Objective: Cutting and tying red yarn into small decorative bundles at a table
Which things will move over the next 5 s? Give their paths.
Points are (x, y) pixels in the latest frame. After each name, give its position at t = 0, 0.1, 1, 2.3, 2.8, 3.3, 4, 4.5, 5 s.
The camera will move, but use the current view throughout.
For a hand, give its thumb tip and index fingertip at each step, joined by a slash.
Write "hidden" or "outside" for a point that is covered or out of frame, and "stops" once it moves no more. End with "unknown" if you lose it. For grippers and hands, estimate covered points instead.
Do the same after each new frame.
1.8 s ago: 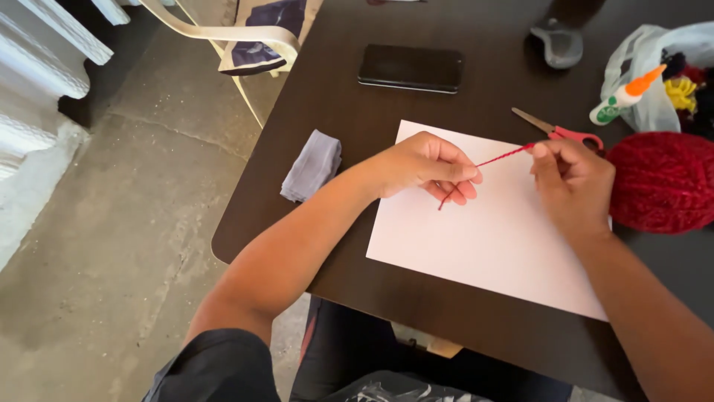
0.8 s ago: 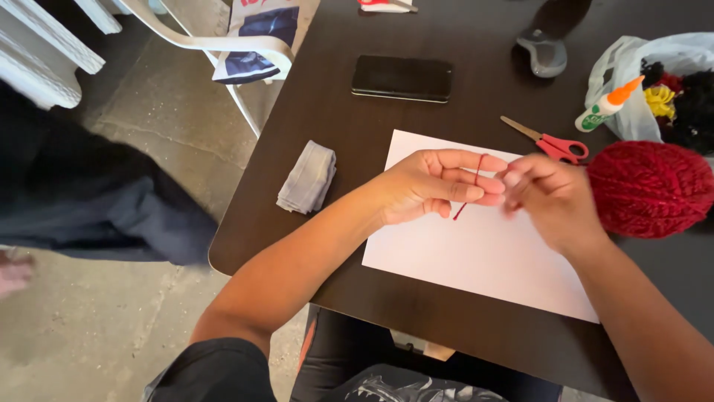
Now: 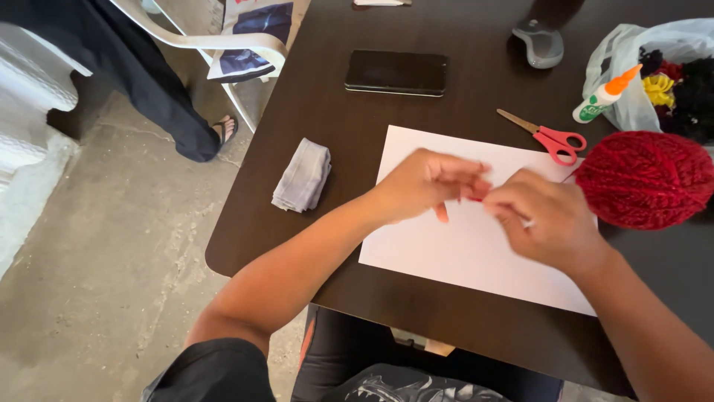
ball of red yarn: (645, 180) (645, 180) (641, 185) (615, 175) (610, 169) (668, 181) (678, 214) stops
small red yarn bundle: (476, 194) (486, 205) (497, 201) (502, 174) (430, 144) (459, 144) (480, 156) (491, 204) (499, 173)
left hand: (467, 193)/(486, 168) (476, 216)/(499, 191) (472, 201)/(518, 198) (480, 185)/(499, 185) (414, 134)/(438, 148) (456, 135)/(483, 129) (473, 146)/(504, 135) (492, 194)/(518, 203) (492, 188)/(515, 163)
right hand: (490, 201)/(485, 201) (500, 183)/(501, 177) (528, 173)/(513, 178) (500, 188)/(530, 190) (613, 228)/(591, 145) (588, 193)/(611, 97) (478, 194)/(509, 121) (546, 160)/(533, 160) (516, 180)/(515, 190)

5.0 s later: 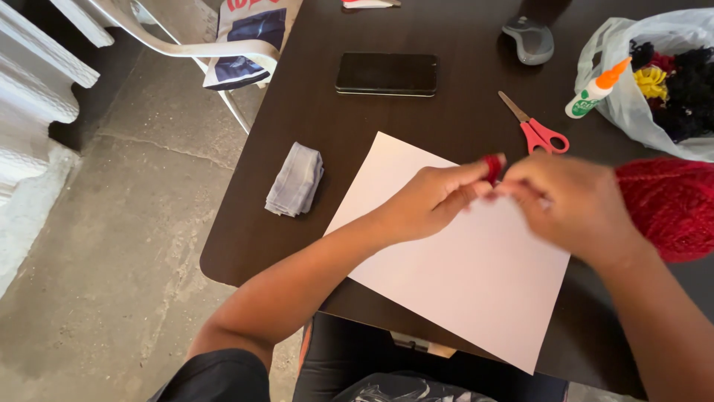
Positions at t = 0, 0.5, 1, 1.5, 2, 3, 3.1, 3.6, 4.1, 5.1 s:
ball of red yarn: (667, 210) (652, 162) stops
red-handled scissors: (528, 123) (528, 123) (528, 123) (527, 122) (484, 197) (503, 160) (535, 146) (498, 230) (488, 236) (488, 236)
small red yarn bundle: (492, 171) (463, 148) (435, 129) (418, 121) (413, 119) (457, 155) (448, 144) (420, 122) (398, 112) (481, 181)
left hand: (485, 186)/(508, 161) (451, 144)/(475, 163) (426, 120)/(441, 138) (406, 111)/(418, 124) (400, 108)/(413, 125) (447, 155)/(457, 180) (434, 143)/(451, 166) (408, 117)/(415, 131) (385, 119)/(392, 126) (483, 169)/(492, 194)
right hand: (509, 177)/(509, 187) (552, 150)/(567, 161) (543, 160)/(548, 171) (541, 150)/(556, 155) (508, 223)/(522, 218) (510, 210)/(495, 234) (530, 208)/(500, 213) (539, 245)/(557, 249) (508, 175)/(509, 146) (520, 186)/(529, 169)

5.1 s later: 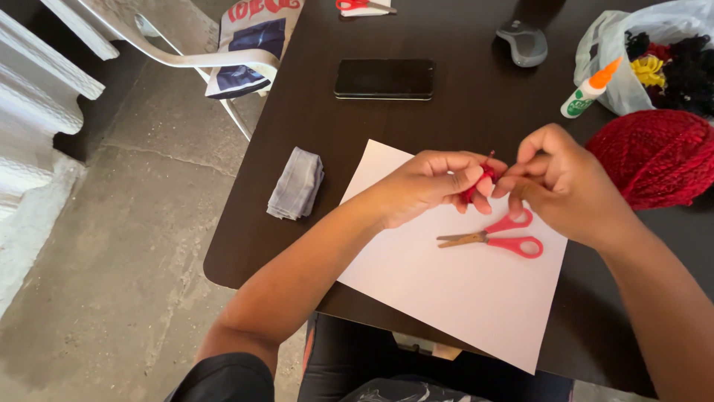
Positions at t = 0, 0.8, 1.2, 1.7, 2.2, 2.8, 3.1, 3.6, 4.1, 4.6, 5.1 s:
small red yarn bundle: (479, 182) (488, 186) (492, 185) (481, 164) (480, 173) (468, 176) (454, 166) (435, 152) (444, 158) (449, 167) (443, 162)
left hand: (479, 170)/(489, 194) (483, 172)/(494, 193) (486, 172)/(500, 191) (469, 149)/(476, 168) (470, 158)/(472, 171) (483, 183)/(463, 182) (471, 172)/(450, 173) (452, 157)/(432, 158) (461, 163)/(445, 164) (466, 173)/(448, 173) (456, 179)/(436, 174)
right hand: (517, 186)/(526, 170) (502, 168)/(489, 164) (506, 207)/(496, 200) (462, 189)/(502, 146) (506, 169)/(507, 166) (507, 172)/(506, 173) (520, 165)/(522, 134) (528, 235)/(517, 234) (496, 203)/(480, 193) (491, 177)/(494, 180) (522, 242)/(516, 236)

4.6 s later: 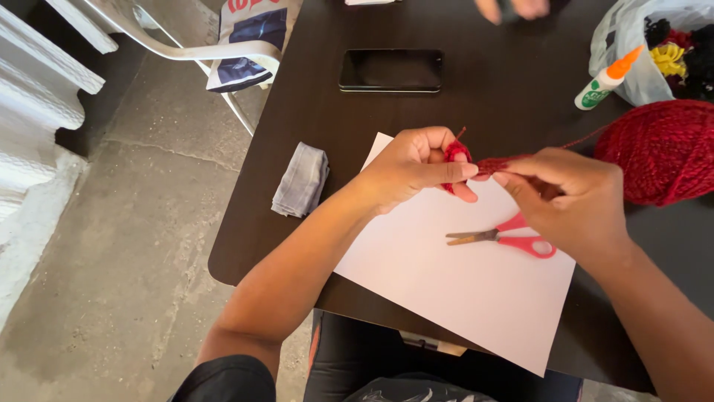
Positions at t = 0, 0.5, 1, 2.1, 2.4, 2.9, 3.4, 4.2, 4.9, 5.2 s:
red-handled scissors: (496, 233) (496, 233) (494, 227) (514, 181) (536, 175) (523, 210) (524, 199) (516, 198) stops
white sheet of paper: (459, 248) (459, 248) (459, 248) (459, 248) (459, 248) (501, 190) (497, 184) stops
small red yarn bundle: (457, 162) (452, 157) (444, 150) (452, 172) (453, 178) (436, 136) (459, 151) (474, 161) (474, 161) (478, 165)
left hand: (475, 168)/(456, 168) (465, 174)/(444, 169) (456, 164)/(436, 161) (465, 195)/(441, 183) (464, 203)/(440, 190) (453, 152)/(432, 149) (474, 167)/(451, 166) (492, 172)/(468, 175) (487, 169)/(466, 176) (489, 175)/(468, 178)
right hand: (502, 172)/(504, 175) (532, 237)/(526, 231) (556, 249)/(559, 260) (544, 223)/(521, 245) (543, 215)/(528, 236) (571, 231)/(555, 178) (561, 226)/(560, 231) (513, 173)/(527, 181) (508, 165)/(505, 161) (509, 164)/(507, 171)

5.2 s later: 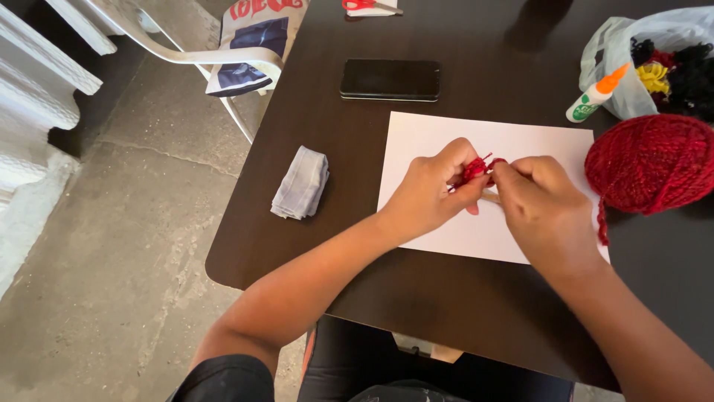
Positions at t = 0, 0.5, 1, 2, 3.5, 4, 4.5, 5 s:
small red yarn bundle: (474, 171) (477, 182) (481, 183) (470, 185) (477, 179) (486, 194) (481, 173) (474, 169)
left hand: (485, 180)/(465, 182) (486, 191)/(465, 193) (491, 202)/(472, 196) (479, 166)/(471, 187) (474, 183)/(452, 160) (478, 204)/(491, 143) (490, 178)/(492, 183) (476, 180)/(475, 184)
right hand: (504, 170)/(501, 177) (503, 195)/(488, 185) (507, 186)/(503, 193) (557, 173)/(557, 169) (486, 188)/(487, 195) (494, 193)/(489, 202) (492, 176)/(487, 179) (515, 183)/(496, 153)

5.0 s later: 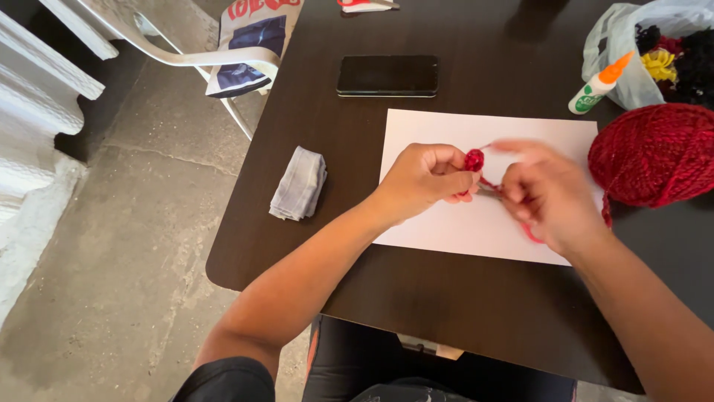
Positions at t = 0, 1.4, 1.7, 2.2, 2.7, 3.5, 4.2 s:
small red yarn bundle: (473, 168) (466, 157) (458, 151) (460, 165) (467, 166) (478, 156) (483, 158)
left hand: (475, 179)/(473, 183) (461, 166)/(457, 178) (461, 159)/(449, 164) (462, 173)/(448, 175) (471, 168)/(455, 167) (484, 177)/(474, 175) (478, 173)/(477, 170)
right hand: (515, 180)/(495, 150) (491, 186)/(491, 183) (483, 187)/(484, 187) (489, 182)/(491, 187) (496, 188)/(497, 182) (505, 167)/(496, 174) (501, 173)/(496, 165)

